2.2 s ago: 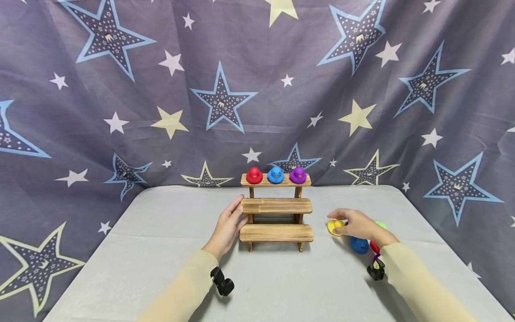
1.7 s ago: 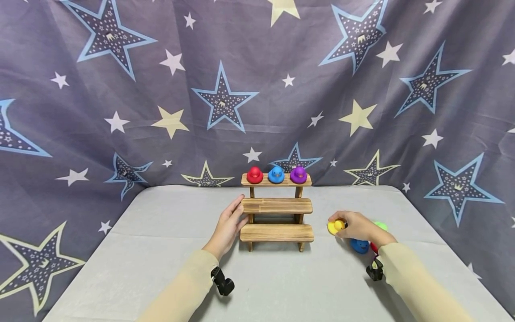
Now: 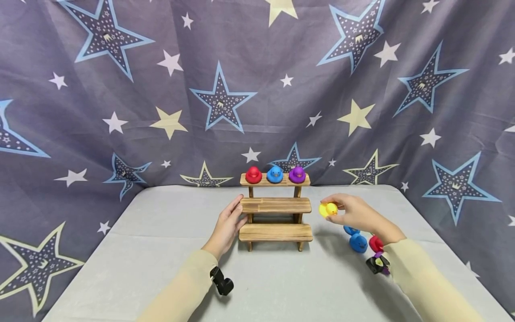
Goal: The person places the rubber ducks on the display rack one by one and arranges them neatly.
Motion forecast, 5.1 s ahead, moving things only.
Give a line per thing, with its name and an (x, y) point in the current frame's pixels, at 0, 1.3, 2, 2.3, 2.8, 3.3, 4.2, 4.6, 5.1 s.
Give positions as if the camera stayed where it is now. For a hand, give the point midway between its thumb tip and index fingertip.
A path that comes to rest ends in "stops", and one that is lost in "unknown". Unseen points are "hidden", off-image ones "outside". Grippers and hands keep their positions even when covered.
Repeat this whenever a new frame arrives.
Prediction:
yellow rubber duck: (328, 209) (271, 206) (256, 202) stops
right hand: (319, 210) (262, 205) (248, 200) (248, 200) (246, 201) (246, 200) (252, 203) (265, 206) (290, 210)

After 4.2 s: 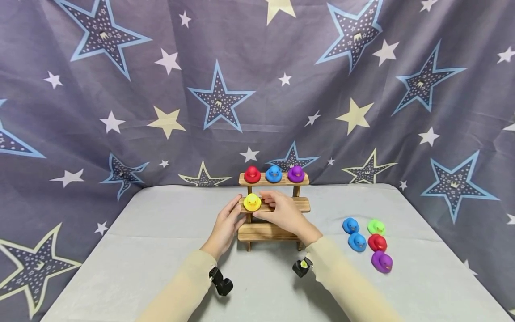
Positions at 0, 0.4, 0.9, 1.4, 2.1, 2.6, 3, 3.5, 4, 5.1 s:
blue rubber duck: (357, 241) (357, 241) (357, 241) (357, 241) (357, 241) (356, 242) (357, 238) (357, 239) (357, 239) (335, 223)
right hand: (251, 203) (264, 206) (289, 209) (318, 216) (338, 229) (343, 237) (345, 240) (346, 242) (346, 241) (325, 224)

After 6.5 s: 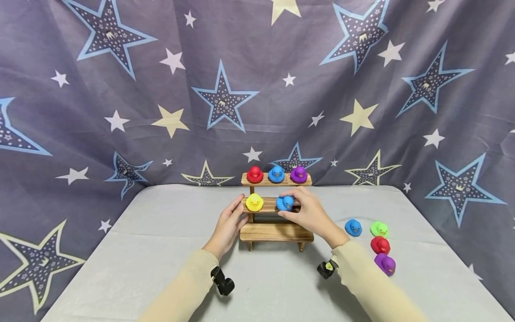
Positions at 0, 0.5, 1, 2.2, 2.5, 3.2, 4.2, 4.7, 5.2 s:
right hand: (275, 204) (270, 203) (269, 203) (273, 201) (281, 203) (306, 208) (335, 214) (341, 222) (343, 225)

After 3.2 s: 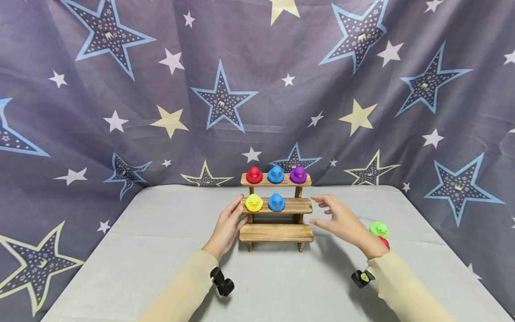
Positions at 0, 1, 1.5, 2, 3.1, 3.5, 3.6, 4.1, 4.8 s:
blue rubber duck: (353, 227) (353, 227) (352, 226) (353, 227) (351, 224) (345, 218) (342, 216) (328, 209) (309, 205)
right hand: (305, 208) (334, 214) (340, 222) (343, 225) (342, 222) (335, 217) (333, 214) (319, 208) (301, 203)

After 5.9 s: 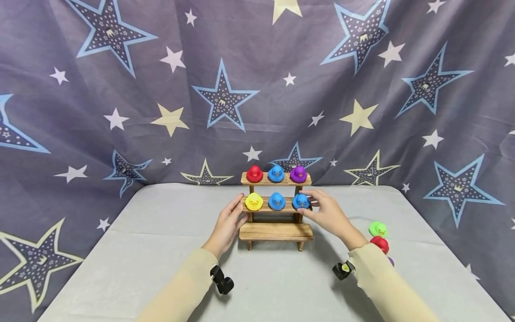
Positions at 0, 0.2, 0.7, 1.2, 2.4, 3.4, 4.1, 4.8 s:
right hand: (294, 201) (294, 200) (295, 201) (299, 203) (333, 221) (364, 251) (370, 261) (371, 264)

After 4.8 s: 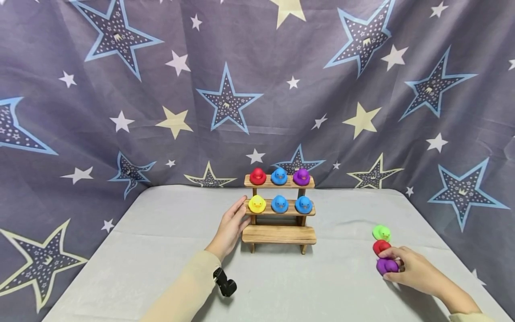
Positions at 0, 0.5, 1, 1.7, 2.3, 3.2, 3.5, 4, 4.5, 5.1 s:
purple rubber duck: (388, 267) (387, 264) (380, 258) (361, 246) (321, 241) (268, 237) (261, 234) (257, 234) stops
right hand: (375, 267) (374, 264) (368, 257) (348, 247) (310, 241) (259, 236) (251, 232) (247, 232) stops

